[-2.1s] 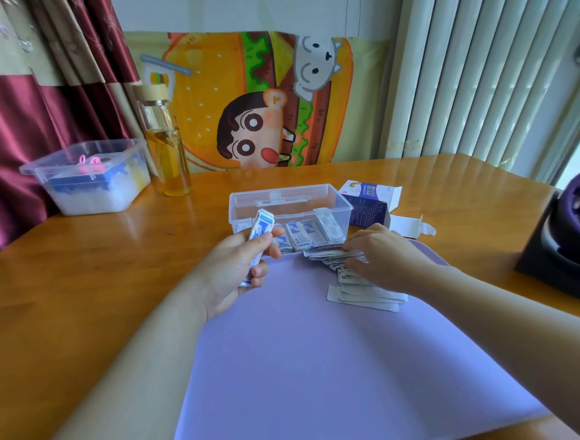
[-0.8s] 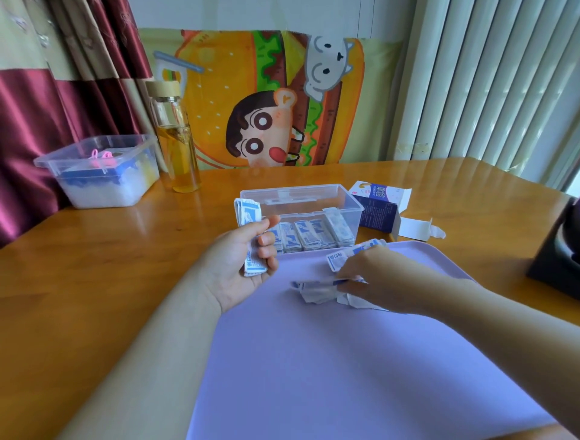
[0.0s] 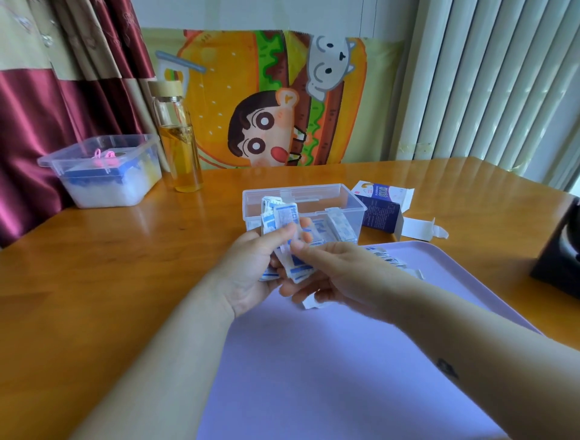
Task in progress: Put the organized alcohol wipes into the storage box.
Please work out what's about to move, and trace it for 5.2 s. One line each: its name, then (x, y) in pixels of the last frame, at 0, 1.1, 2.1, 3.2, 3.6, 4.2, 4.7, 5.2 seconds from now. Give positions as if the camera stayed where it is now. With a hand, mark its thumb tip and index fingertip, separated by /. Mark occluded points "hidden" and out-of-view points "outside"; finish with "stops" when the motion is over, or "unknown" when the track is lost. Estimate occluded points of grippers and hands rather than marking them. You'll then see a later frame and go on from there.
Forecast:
stack of blue and white wipe packets: (277, 236) (255, 245) (264, 245) (301, 251) (295, 242) (307, 165) (313, 201) (317, 222)
pale patterned wipe packet: hidden (317, 254) (319, 308) stops
left hand: (297, 224)/(313, 223) (276, 221)/(285, 225) (279, 236)/(292, 226) (322, 259)/(328, 269) (324, 252)/(328, 258) (308, 156)/(300, 150) (309, 206)/(310, 201) (303, 223)/(310, 219)
right hand: (289, 241)/(278, 272) (315, 254)/(310, 250) (312, 262)/(303, 203) (309, 232)/(281, 234) (299, 229)/(289, 227) (314, 152)/(309, 151) (316, 191)/(313, 192) (321, 211)/(315, 213)

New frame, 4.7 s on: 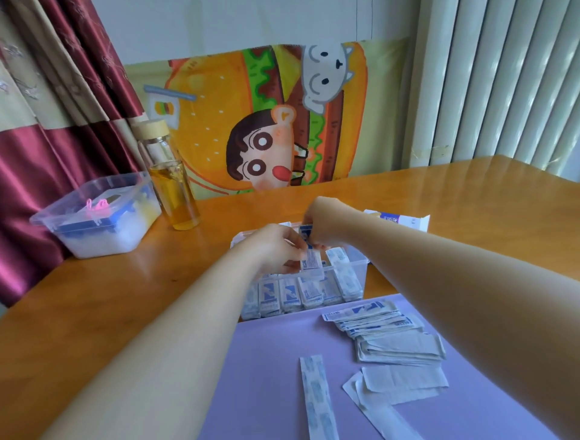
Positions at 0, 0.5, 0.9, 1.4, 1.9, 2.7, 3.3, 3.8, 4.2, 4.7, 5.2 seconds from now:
stack of blue and white wipe packets: (309, 249) (316, 270) (322, 275) (325, 278) (326, 279) (329, 284) (328, 286) (327, 279) (327, 281) stops
left hand: (304, 257)/(304, 252) (299, 275)/(307, 270) (301, 273)/(308, 272) (308, 281)/(316, 281) (304, 279)/(321, 285) (289, 271)/(299, 281) (288, 269)/(300, 280) (292, 262)/(312, 274) (297, 271)/(313, 279) (299, 257)/(317, 271) (295, 237)/(318, 235)
right hand: (312, 238)/(309, 236) (320, 256)/(315, 257) (320, 258)/(315, 247) (321, 257)/(314, 251) (319, 258)/(309, 251) (323, 283)/(311, 271) (320, 287)/(316, 279) (337, 260)/(330, 260) (337, 262)/(325, 252) (340, 250)/(320, 259) (337, 234)/(315, 244)

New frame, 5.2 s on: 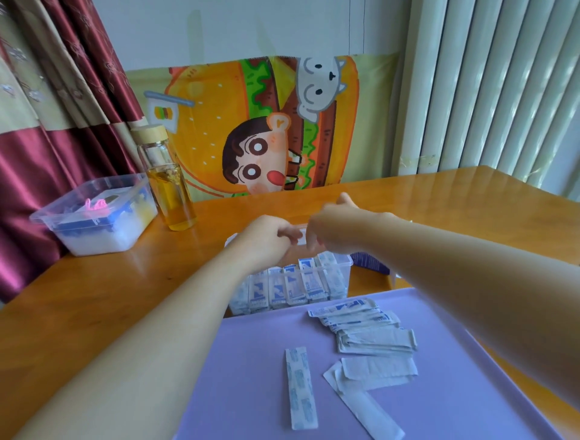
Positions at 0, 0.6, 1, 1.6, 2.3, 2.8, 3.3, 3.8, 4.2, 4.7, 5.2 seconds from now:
stack of blue and white wipe packets: (343, 308) (337, 306) (349, 301) (300, 355) (298, 420) (259, 392) (251, 372) (251, 365) (251, 367) (286, 372) (224, 369)
left hand: (284, 236)/(305, 234) (319, 378)/(286, 347) (321, 357)/(305, 331) (300, 342)/(307, 331) (300, 363)/(340, 387) (279, 363)/(302, 349) (269, 349)/(292, 333) (268, 341)/(291, 326) (268, 343)/(289, 326) (299, 338)/(317, 334) (225, 330)/(243, 327)
right hand: (322, 233)/(302, 243) (352, 309)/(339, 300) (363, 291)/(357, 294) (317, 355)/(320, 381) (322, 369)/(288, 382) (367, 325)/(374, 341) (367, 387)/(354, 353) (368, 350)/(370, 347) (368, 322)/(379, 326) (291, 376)/(284, 369) (292, 362)/(304, 364)

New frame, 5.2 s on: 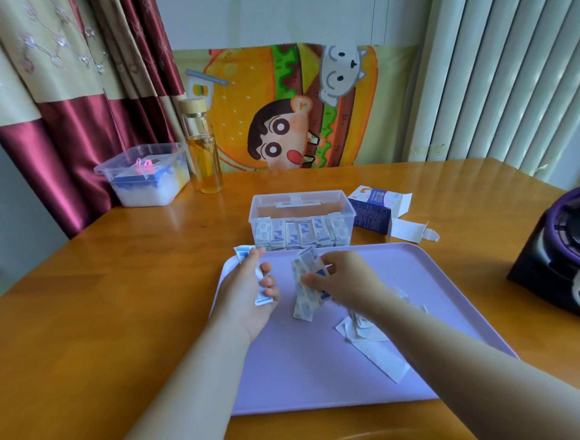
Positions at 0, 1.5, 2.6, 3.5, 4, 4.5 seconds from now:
stack of blue and white wipe packets: (255, 275) (279, 286) (315, 275) (288, 166) (293, 213) (294, 225)
pale patterned wipe packet: (306, 280) (311, 301) stops
left hand: (257, 248)/(270, 247) (292, 263)/(300, 256) (337, 276)/(350, 277) (291, 178)/(294, 189) (279, 219)/(287, 213) (284, 231)/(286, 224)
right hand: (304, 274)/(313, 276) (355, 256)/(354, 259) (307, 312)/(286, 238) (288, 172)/(282, 168) (295, 216)/(292, 213) (294, 227)/(291, 224)

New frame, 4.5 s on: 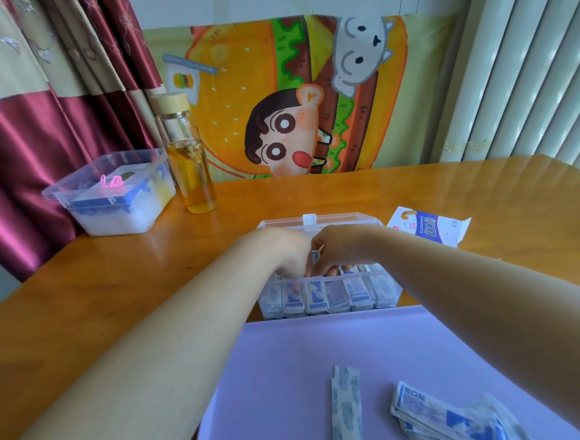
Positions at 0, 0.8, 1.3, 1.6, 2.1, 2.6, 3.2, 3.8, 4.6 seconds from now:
stack of blue and white wipe packets: (315, 275) (328, 278) (317, 284) (315, 285) (313, 286) (315, 284) (324, 286) (338, 289) (338, 289)
left hand: (302, 287)/(302, 270) (300, 272)/(311, 276) (292, 269)/(304, 276) (287, 265)/(301, 275) (284, 264)/(301, 274) (293, 265)/(304, 273) (302, 264)/(318, 275) (312, 261)/(321, 265) (399, 383)/(408, 372)
right hand: (314, 275)/(309, 268) (328, 281)/(322, 265) (315, 270)/(318, 257) (309, 286)/(304, 267) (304, 292)/(299, 273) (316, 270)/(309, 253) (321, 252)/(321, 265) (322, 252)/(325, 254) outside/(445, 406)

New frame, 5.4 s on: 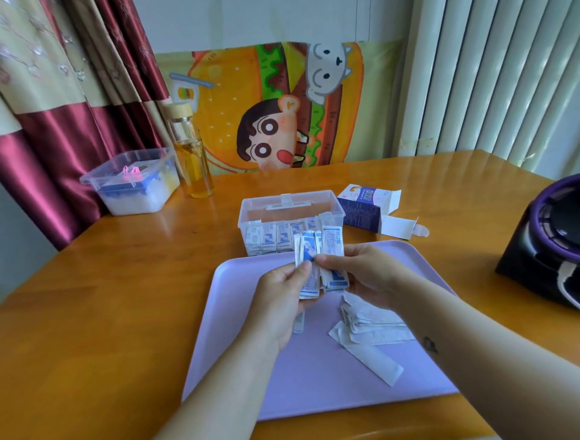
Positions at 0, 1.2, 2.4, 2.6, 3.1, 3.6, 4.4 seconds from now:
stack of blue and white wipe packets: (320, 260) (319, 266) (317, 295) (317, 294) (318, 296) (302, 296) (307, 302)
left hand: (312, 260)/(323, 255) (299, 274)/(313, 281) (297, 265)/(335, 269) (310, 278)/(331, 275) (299, 272)/(326, 273) (309, 278)/(319, 269) (330, 294)/(340, 292)
right hand: (316, 260)/(308, 258) (312, 262)/(299, 260) (302, 302)/(306, 296) (305, 300)/(312, 295) (315, 301)/(312, 299) (297, 334)/(293, 243) (295, 315)/(277, 264)

